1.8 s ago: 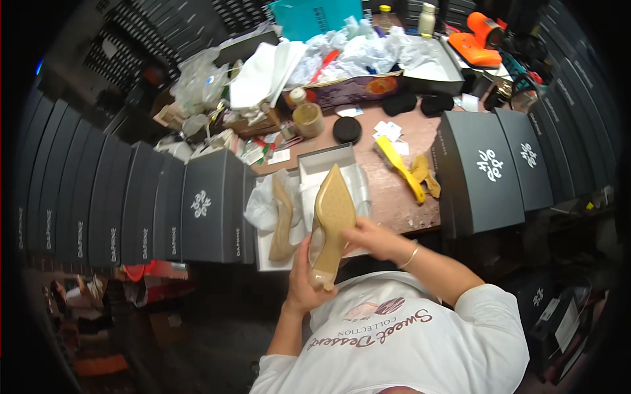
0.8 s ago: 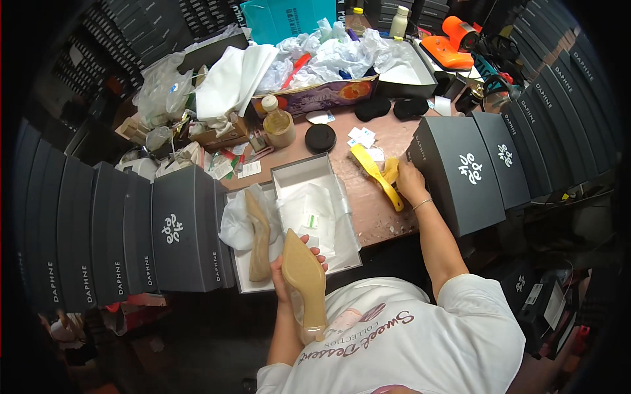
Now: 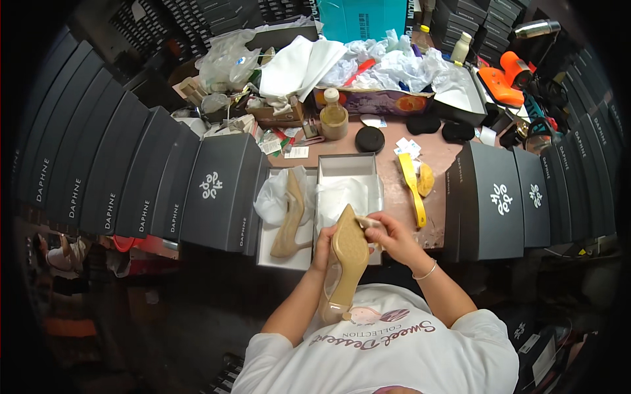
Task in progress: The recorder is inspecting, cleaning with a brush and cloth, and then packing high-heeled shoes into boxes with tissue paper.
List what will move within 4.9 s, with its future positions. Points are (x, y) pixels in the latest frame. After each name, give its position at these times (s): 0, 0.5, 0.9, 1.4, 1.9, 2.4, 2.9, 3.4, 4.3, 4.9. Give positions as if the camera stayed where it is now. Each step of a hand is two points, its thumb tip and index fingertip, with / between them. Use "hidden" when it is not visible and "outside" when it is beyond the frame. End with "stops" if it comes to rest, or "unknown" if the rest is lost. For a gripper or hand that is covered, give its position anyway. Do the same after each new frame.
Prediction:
beige high-heeled shoe: (345, 264) (340, 257) (340, 258) (344, 268) (339, 262) (327, 274) (341, 290) (339, 289) (338, 267) (343, 196)
small yellowish cleaning cloth: (368, 224) (336, 88) (338, 91) (413, 150) (372, 86) (361, 151) (341, 240) (345, 248) (332, 271) (374, 216)
small clear bottle with white cap: (332, 105) (332, 105) (333, 109) (404, 116) (350, 102) (331, 105) stops
left hand: (333, 226)/(361, 223) (330, 224)/(358, 218) (331, 226)/(360, 220) (338, 233)/(360, 223) (324, 225)/(351, 217) (306, 239)/(334, 228) (320, 250)/(348, 240) (321, 253)/(344, 240) (323, 241)/(345, 230) (300, 226)/(288, 215)
right hand: (367, 232)/(362, 224) (341, 95)/(339, 85) (340, 103)/(336, 86) (421, 141)/(414, 141) (366, 96)/(368, 79) (350, 232)/(348, 228) (345, 265)/(347, 260) (354, 284)/(357, 282) (344, 282)/(343, 279) (377, 219)/(377, 221)

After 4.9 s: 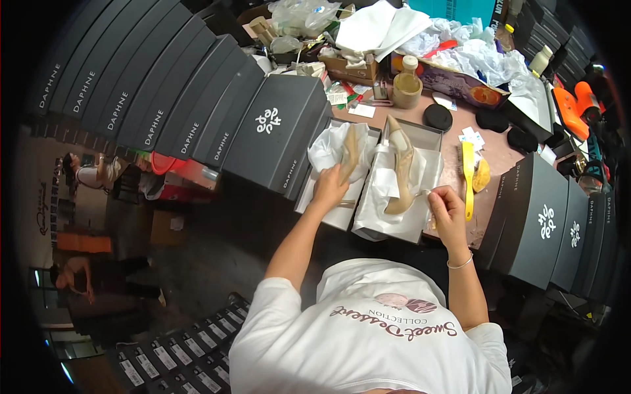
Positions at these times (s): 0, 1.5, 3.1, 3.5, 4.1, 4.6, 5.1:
beige high-heeled shoe: (401, 165) (401, 165) (401, 165) (398, 168) (400, 153) (445, 184) (480, 206)
beige high-heeled shoe: (348, 160) (376, 257) (438, 183) (463, 190) (472, 199) stops
small yellowish cleaning cloth: (426, 193) hidden (450, 145) stops
white fabric shoe bag: (385, 185) (385, 185) (385, 185) (385, 185) (385, 185) (385, 185) (407, 179)
left hand: (348, 183)/(339, 169) (365, 210)/(391, 205) (388, 186)/(387, 163) (397, 184)/(394, 173) (384, 180)/(387, 173) (437, 226)/(436, 194) (388, 176)/(385, 177)
right hand: (429, 196)/(429, 199) (383, 217)/(385, 214) (426, 207)/(429, 187) (443, 197)/(465, 176) (395, 217)/(392, 186) (423, 251)/(447, 224) (489, 259)/(479, 223)

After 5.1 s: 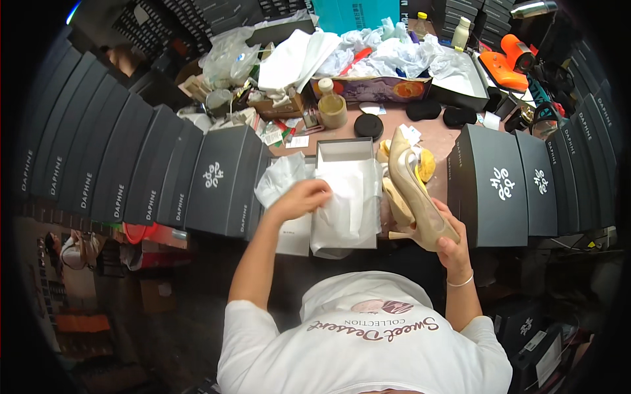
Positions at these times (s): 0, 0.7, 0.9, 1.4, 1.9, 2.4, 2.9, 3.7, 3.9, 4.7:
beige high-heeled shoe: (418, 197) (418, 198) (418, 197) (426, 198) (399, 228) (414, 214) (363, 193) (405, 188) (375, 204) (392, 212)
white fabric shoe bag: (343, 195) (317, 167) (320, 174) (326, 171) (321, 171) (314, 163) (296, 189) (338, 183) (337, 180) (353, 174)
left hand: (326, 198)/(325, 199) (336, 166)/(327, 152) (320, 169)/(316, 157) (355, 216)/(354, 203) (321, 200)/(324, 191) (328, 189)/(326, 189) (276, 198)/(278, 192) (324, 229)/(324, 191) (321, 220)/(320, 200) (350, 192)/(353, 181)
right hand: (443, 242)/(425, 212) (441, 236)/(425, 209) (438, 240)/(422, 211) (443, 236)/(425, 210) (456, 247)/(411, 225) (466, 237)/(425, 218) (416, 190)/(386, 188) (424, 189)/(395, 177) (405, 209)/(379, 196) (434, 219)/(412, 210)

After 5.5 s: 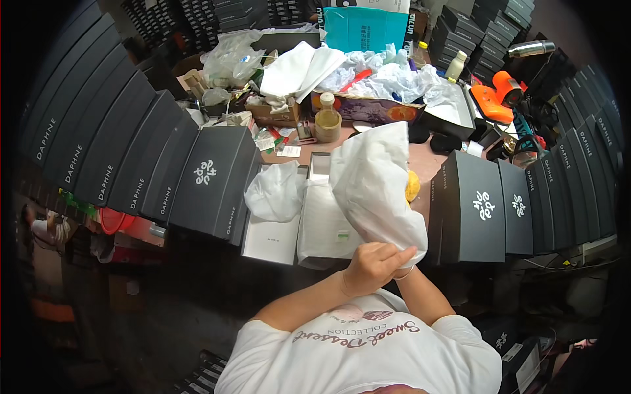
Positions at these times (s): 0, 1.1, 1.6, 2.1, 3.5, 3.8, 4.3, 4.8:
beige high-heeled shoe: (386, 192) (348, 232) (361, 216) (330, 186) (332, 211) (336, 222) hidden hidden
white fabric shoe bag: (378, 189) (347, 239) (351, 217) (324, 179) (330, 217) (334, 224) (341, 218) hidden
translucent white wrapping sheet: (325, 225) (325, 225) (325, 225) hidden (273, 213) (288, 207) (346, 215) (360, 208)
left hand: (398, 264)/(415, 250) (337, 245)/(340, 237) (307, 236)/(319, 229) (337, 236)/(315, 211) (278, 234)/(281, 233) (286, 246)/(289, 243) (326, 267)/(325, 254) (341, 227)/(333, 210)
right hand: (393, 207)/(374, 194) (337, 309)/(322, 286) (321, 314)/(307, 287) (372, 245)/(355, 214) (325, 224)/(334, 216) (329, 211)/(343, 203) (354, 170)/(355, 169) (371, 194)/(374, 196)

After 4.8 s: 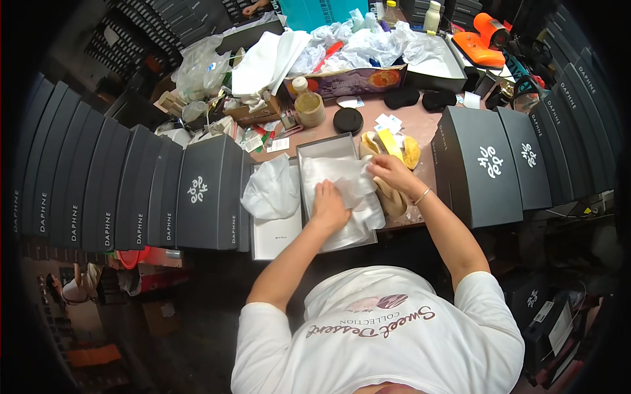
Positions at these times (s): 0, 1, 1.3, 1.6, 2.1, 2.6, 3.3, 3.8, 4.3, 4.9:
beige high-heeled shoe: (388, 191) (432, 142) (364, 185) (347, 209) (339, 191) (356, 179) (390, 220) (377, 203) (349, 164) (340, 175)
white fabric shoe bag: (270, 189) (260, 192) (273, 188) (265, 190) (302, 198) (301, 192) (333, 147) (327, 179) (334, 155) (321, 184)
translucent white wrapping sheet: (347, 195) (331, 218) stops
left hand: (345, 210)/(333, 194) (287, 170)/(276, 158) (258, 169)/(262, 171) (243, 170)/(246, 173) (247, 167)/(263, 163) (293, 221)/(277, 211) (322, 165)/(318, 155) (321, 214)/(321, 205) (358, 239)/(365, 224) (247, 204)/(250, 197)
right hand: (365, 171)/(370, 172) (465, 203)/(444, 166) (420, 199)/(386, 197) (426, 213)/(380, 215) (381, 207)/(359, 208) (405, 180)/(379, 182) (441, 235)/(411, 235) (405, 198)/(376, 195) (366, 205)/(359, 183) (382, 205)/(365, 191)

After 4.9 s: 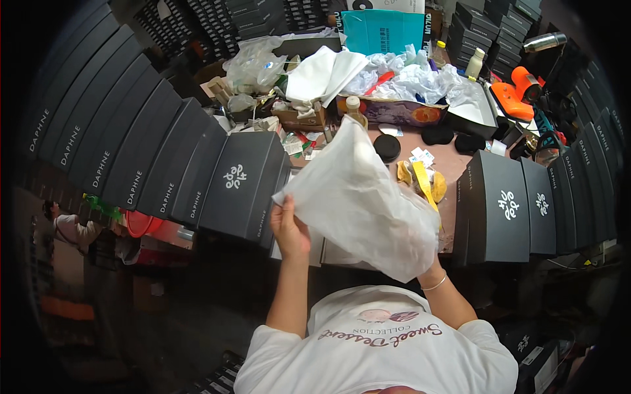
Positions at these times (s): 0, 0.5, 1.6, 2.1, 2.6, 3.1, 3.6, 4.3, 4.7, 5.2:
beige high-heeled shoe: (380, 192) (390, 186) (359, 202) (356, 212) (351, 212) hidden hidden hidden hidden hidden
white fabric shoe bag: (360, 197) (375, 190) (360, 200) (357, 209) (352, 210) hidden hidden hidden hidden hidden
translucent white wrapping sheet: (402, 214) (402, 214) (402, 214) (415, 211) (421, 201) (375, 208) (387, 215) hidden hidden hidden
dark gray shoebox lid with white inside: (312, 248) (312, 248) (312, 248) (312, 248) (312, 248) (300, 209) (316, 197) (366, 218) (365, 213) (368, 211)
dark gray shoebox base: (345, 246) (345, 246) (345, 246) (345, 246) (345, 246) (345, 246) (345, 246) (352, 219) stops
left hand: (288, 199)/(292, 193) (389, 272)/(383, 272) (364, 204)/(353, 194) (362, 216)/(355, 202) (374, 212)/(359, 199) (303, 238)/(303, 236) (280, 225)/(279, 217) (316, 216)/(316, 210) (318, 212)/(322, 214) (318, 210)/(335, 210)
right hand: (411, 227)/(398, 212) (375, 250)/(369, 223) (363, 232)/(369, 208) (399, 186)/(403, 173) (428, 164)/(423, 154) (334, 247)/(336, 216) (340, 224)/(340, 200) (366, 213)/(374, 212) (372, 209)/(381, 204) (365, 234)/(378, 206)

